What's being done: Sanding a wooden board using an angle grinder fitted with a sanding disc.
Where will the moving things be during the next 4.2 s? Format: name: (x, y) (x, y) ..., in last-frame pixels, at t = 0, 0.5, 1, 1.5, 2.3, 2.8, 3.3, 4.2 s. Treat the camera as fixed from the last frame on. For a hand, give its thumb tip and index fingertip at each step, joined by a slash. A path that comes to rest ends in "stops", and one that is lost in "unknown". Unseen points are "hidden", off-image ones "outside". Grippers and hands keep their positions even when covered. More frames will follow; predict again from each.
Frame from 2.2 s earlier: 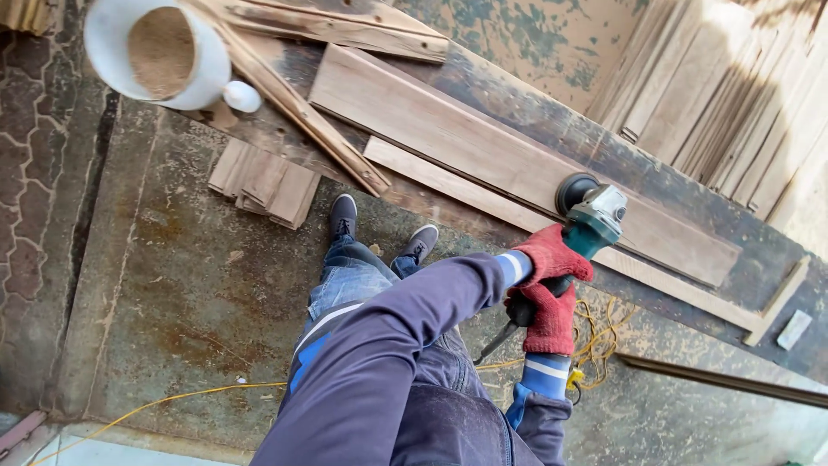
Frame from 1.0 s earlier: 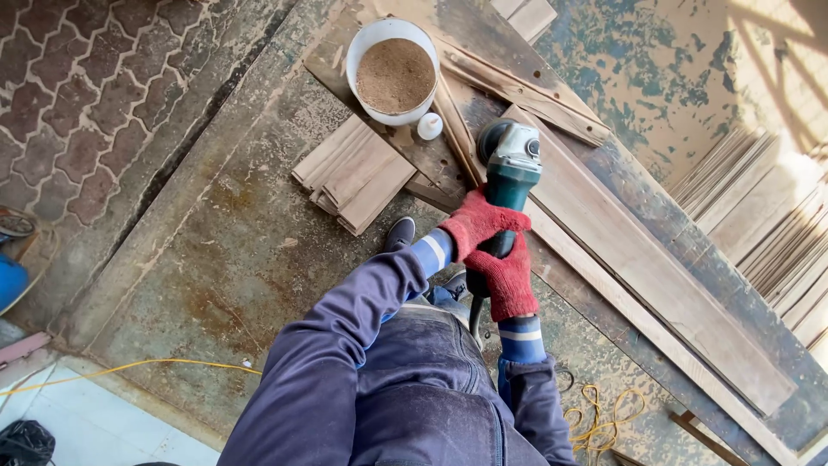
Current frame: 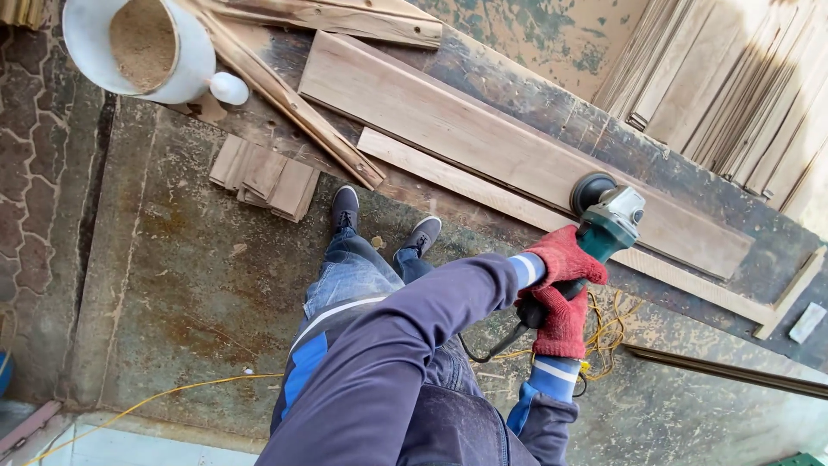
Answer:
teal angle grinder with sanding disc: (596, 241) (508, 208) (356, 135) (450, 176) (452, 178) (352, 118) (560, 218) (549, 198)
left hand: (603, 283)/(585, 247) (522, 249)/(506, 214) (399, 168)/(383, 146) (469, 205)/(454, 173) (475, 216)/(459, 184) (395, 145)/(377, 126) (571, 251)/(558, 218) (565, 228)/(553, 203)
right hand: (530, 286)/(558, 272) (447, 268)/(480, 251) (323, 222)/(361, 192) (401, 243)/(434, 226) (399, 246)/(434, 226) (331, 208)/(367, 174) (503, 268)/(533, 253) (496, 260)/(520, 233)

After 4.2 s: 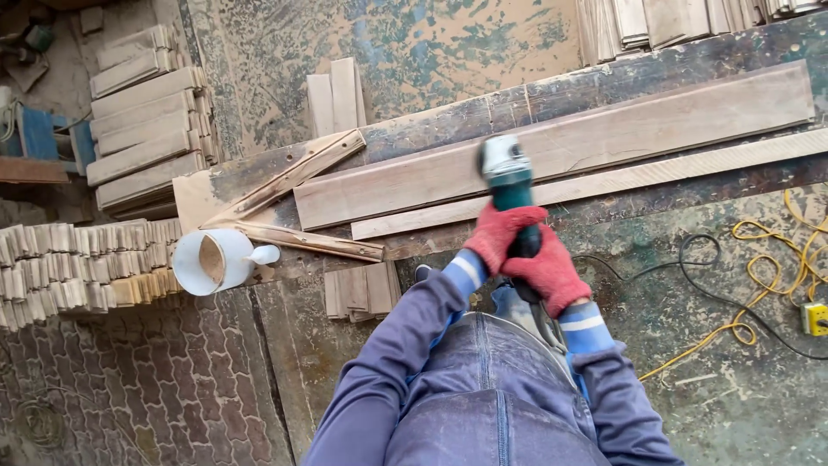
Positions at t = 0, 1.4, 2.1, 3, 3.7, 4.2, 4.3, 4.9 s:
teal angle grinder with sanding disc: (512, 195) (557, 201) (450, 218) (509, 209) (383, 233) (532, 214) (559, 210) (461, 223)
left hand: (540, 211)/(522, 197) (587, 220)/(562, 204) (478, 228)/(461, 218) (531, 225)/(511, 211) (418, 230)/(402, 230) (562, 230)/(538, 214) (591, 230)/(563, 213) (496, 226)/(475, 222)
right hand: (499, 271)/(516, 236) (529, 271)/(552, 249) (442, 288)/(465, 258) (487, 282)/(510, 254) (389, 301)/(405, 256) (515, 288)/(536, 258) (536, 284)/(557, 256) (472, 294)/(486, 255)

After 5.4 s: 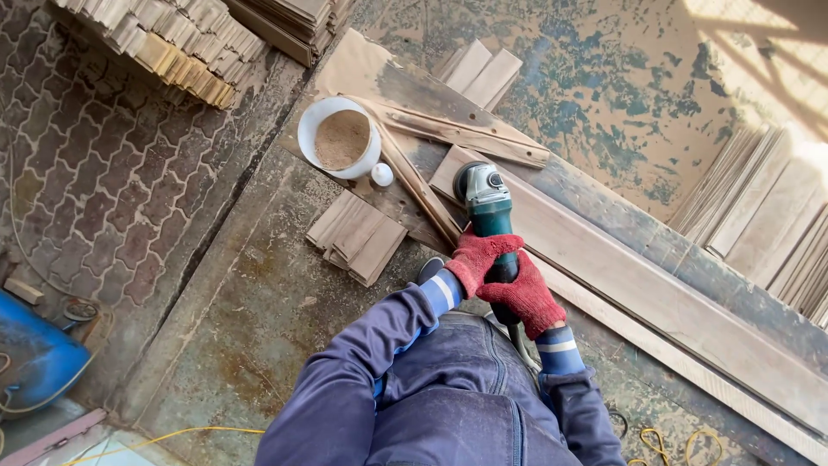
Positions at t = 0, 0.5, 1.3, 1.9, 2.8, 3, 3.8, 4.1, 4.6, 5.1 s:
teal angle grinder with sanding disc: (492, 224) (495, 207) (563, 269) (666, 327) (536, 260) (593, 290) (789, 403) outside outside outside
long wide wooden board: (627, 282) (627, 282) (627, 282) (627, 282) (627, 282) (627, 282) (627, 282) (647, 284) (730, 235) outside
left hand: (519, 239)/(497, 226) (519, 223)/(501, 214) (589, 303)/(571, 281) (691, 360)/(661, 326) (569, 284)/(539, 261) (622, 313)/(591, 285) (735, 360)/(700, 341) (653, 315)/(723, 253) (766, 274)/(756, 245) outside
right hand: (469, 296)/(494, 270) (466, 278)/(492, 255) (525, 323)/(553, 305) (611, 368)/(635, 358) (518, 325)/(544, 292) (561, 349)/(582, 321) (741, 447)/(748, 428) outside outside outside

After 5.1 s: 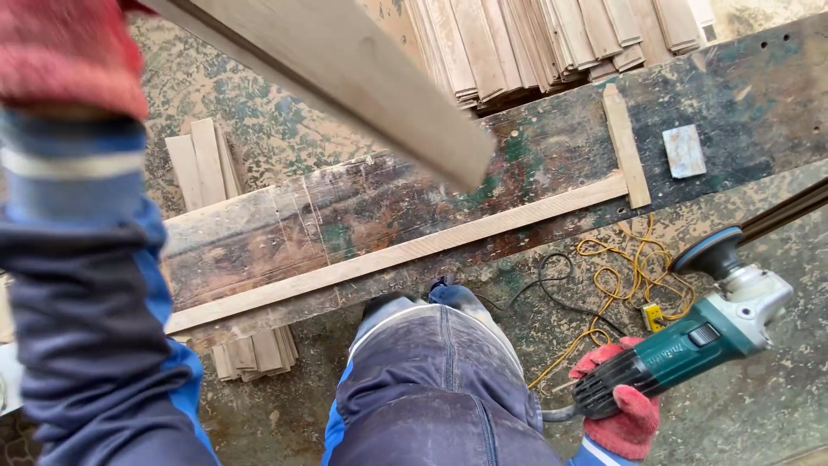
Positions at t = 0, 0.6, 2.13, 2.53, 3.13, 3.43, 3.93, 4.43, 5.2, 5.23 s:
teal angle grinder with sanding disc: (692, 343) (660, 291) hidden (372, 253) (209, 303) (251, 286) (221, 298) (156, 310) (165, 315) (167, 313)
long wide wooden board: (259, 32) (365, 224) (354, 207) (339, 210) stops
left hand: outside (360, 231)/(364, 229) (363, 207)/(329, 177) (370, 319)/(394, 260) (213, 325)/(236, 302) (263, 302)/(284, 278) (221, 321)/(248, 291) (180, 317)/(202, 299) (190, 317)/(203, 305) (192, 316)/(206, 304)
right hand: (621, 397)/(630, 342) (607, 355)/(608, 302) unknown

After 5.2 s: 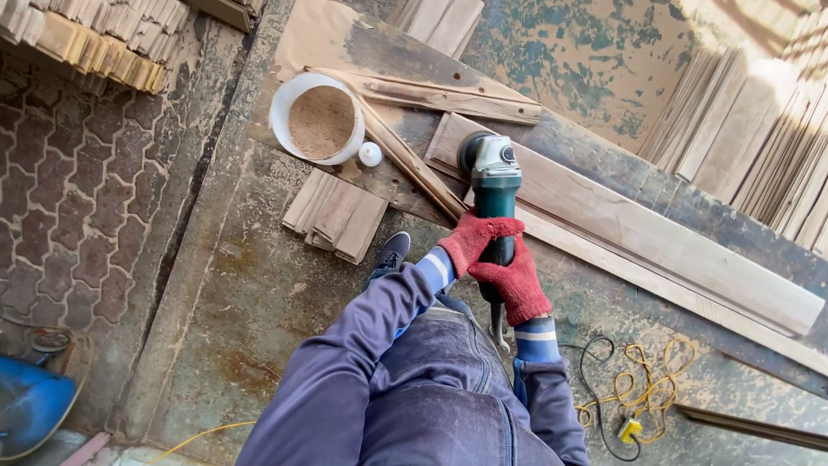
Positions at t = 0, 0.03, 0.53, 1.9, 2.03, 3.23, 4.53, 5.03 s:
teal angle grinder with sanding disc: (495, 202) (500, 202) (545, 216) (619, 238) (617, 236) (544, 204) (526, 190) (531, 200)
left hand: (522, 226)/(508, 216) (527, 228)/(513, 217) (573, 246)/(554, 229) (634, 264)/(615, 248) (635, 267)/(615, 250) (573, 232)/(555, 216) (549, 215)/(533, 201) (558, 221)/(540, 209)
right hand: (468, 268)/(493, 248) (472, 270)/(498, 251) (514, 271)/(537, 259) (569, 286)/(587, 279) (564, 284)/(584, 276) (511, 268)/(533, 253) (490, 254)/(511, 243) (493, 266)/(515, 249)

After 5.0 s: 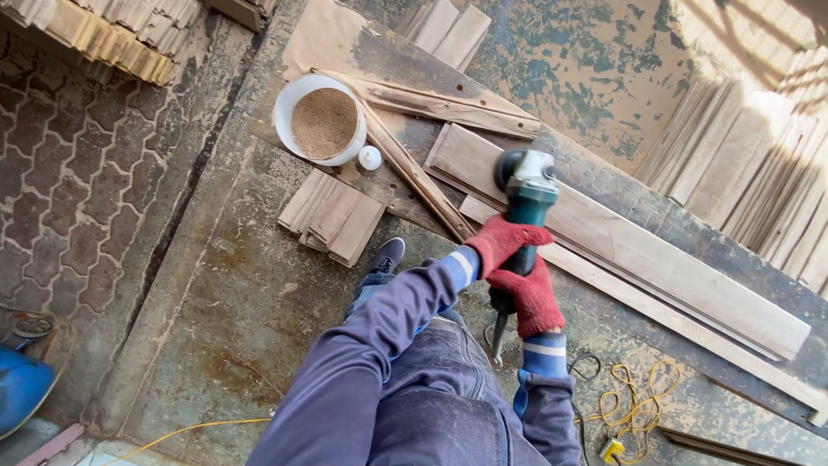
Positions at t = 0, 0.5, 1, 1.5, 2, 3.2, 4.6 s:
teal angle grinder with sanding disc: (525, 215) (527, 216) (551, 236) (473, 212) (470, 205) (485, 209) (656, 294)
left hand: (551, 237)/(533, 224) (553, 243)/(537, 226) (572, 263)/(556, 244) (496, 231)/(484, 226) (495, 228)/(484, 222) (506, 227)/(491, 219) (639, 339)/(636, 278)
right hand: (483, 278)/(506, 263) (491, 275)/(514, 262) (506, 292)/(528, 279) (441, 286)/(467, 261) (441, 282)/(465, 257) (446, 282)/(471, 259) (548, 365)/(579, 322)

